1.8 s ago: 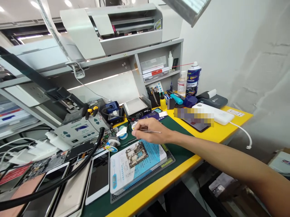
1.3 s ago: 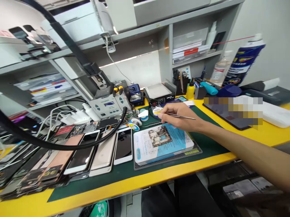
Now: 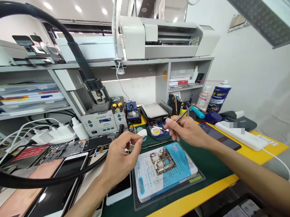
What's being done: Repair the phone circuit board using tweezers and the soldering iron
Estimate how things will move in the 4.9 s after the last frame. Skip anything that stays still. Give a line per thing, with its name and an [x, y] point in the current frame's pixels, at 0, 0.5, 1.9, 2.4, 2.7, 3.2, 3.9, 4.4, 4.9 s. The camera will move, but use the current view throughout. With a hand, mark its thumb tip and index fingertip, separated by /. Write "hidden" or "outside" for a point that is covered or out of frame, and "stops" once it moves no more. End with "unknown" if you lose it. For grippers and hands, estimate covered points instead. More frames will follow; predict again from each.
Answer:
dark pointed metal tweezers: [179, 118] [146, 116] [133, 126] [128, 134] [118, 138] [115, 135] [116, 136] [118, 140] [121, 143]
left hand: [141, 139]/[143, 143] [138, 140]/[140, 142] [125, 130]/[129, 133] [114, 125]/[116, 132] [108, 122]/[107, 130] [107, 122]/[106, 131] [109, 123]/[108, 133] [114, 125]/[114, 135] [119, 129]/[119, 137]
right hand: [164, 120]/[168, 134] [128, 131]/[137, 134] [138, 118]/[145, 124] [137, 142]/[142, 143] [144, 138]/[145, 138] [142, 136]/[141, 130] [144, 141]/[142, 137] [153, 137]/[152, 131] [143, 139]/[142, 135]

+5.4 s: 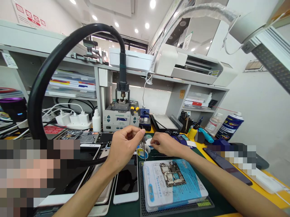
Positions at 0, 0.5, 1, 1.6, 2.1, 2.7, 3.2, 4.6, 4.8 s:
dark pointed metal tweezers: [144, 143] [144, 144] [144, 144] [144, 145] [144, 145] [145, 146] [145, 146] [183, 146] [185, 147]
left hand: [146, 130]/[141, 138] [146, 130]/[141, 138] [146, 129]/[141, 139] [146, 131]/[142, 139] [147, 131]/[142, 140] [148, 130]/[143, 140] [147, 130]/[141, 140] [167, 150]/[167, 159] [167, 152]/[166, 161]
right hand: [149, 147]/[148, 141] [151, 147]/[150, 142] [153, 144]/[153, 144] [164, 145]/[164, 149] [162, 147]/[161, 140] unknown

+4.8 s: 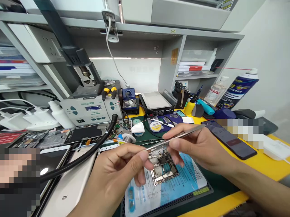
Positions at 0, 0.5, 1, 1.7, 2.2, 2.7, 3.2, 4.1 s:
dark pointed metal tweezers: [174, 139] [180, 144] [174, 149] [174, 151] [166, 146] [153, 149] [152, 149] [134, 155]
left hand: [147, 151]/[149, 160] [141, 157]/[145, 154] [151, 182]/[155, 154] [153, 180]/[157, 154] [153, 184]/[156, 161] [153, 186]/[154, 168] [137, 158]/[145, 150] [139, 156]/[141, 153]
right hand: [170, 140]/[166, 140] [168, 143]/[176, 158] [163, 150]/[169, 161] [160, 153]/[166, 164] [152, 152]/[164, 161] [146, 163]/[152, 164] [145, 166]/[151, 167] [180, 136]/[181, 135]

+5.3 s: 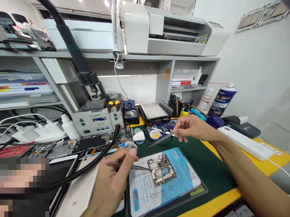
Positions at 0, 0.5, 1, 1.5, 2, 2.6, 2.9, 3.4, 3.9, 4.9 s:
dark pointed metal tweezers: [128, 166] [130, 168] [133, 164] [137, 161] [149, 158] [140, 164] [140, 167] [141, 169] [140, 169] hidden
long silver tweezers: [163, 139] [182, 131] [192, 134] [193, 135] [185, 133] [189, 142] [186, 145] [182, 159] [182, 159] [181, 165]
left hand: [134, 148]/[136, 167] [122, 152]/[127, 165] unknown
right hand: [173, 133]/[176, 134] [195, 115]/[201, 119] [200, 117]/[208, 122] [200, 118]/[207, 124] [180, 135]/[184, 135] [184, 150]/[183, 151] [184, 153]/[181, 152] [193, 155]/[185, 154] [189, 165]/[194, 164] [188, 172]/[193, 170]

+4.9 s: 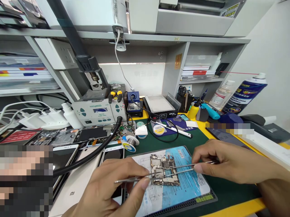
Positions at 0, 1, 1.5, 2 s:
dark pointed metal tweezers: hidden [125, 166] [131, 175] [129, 171]

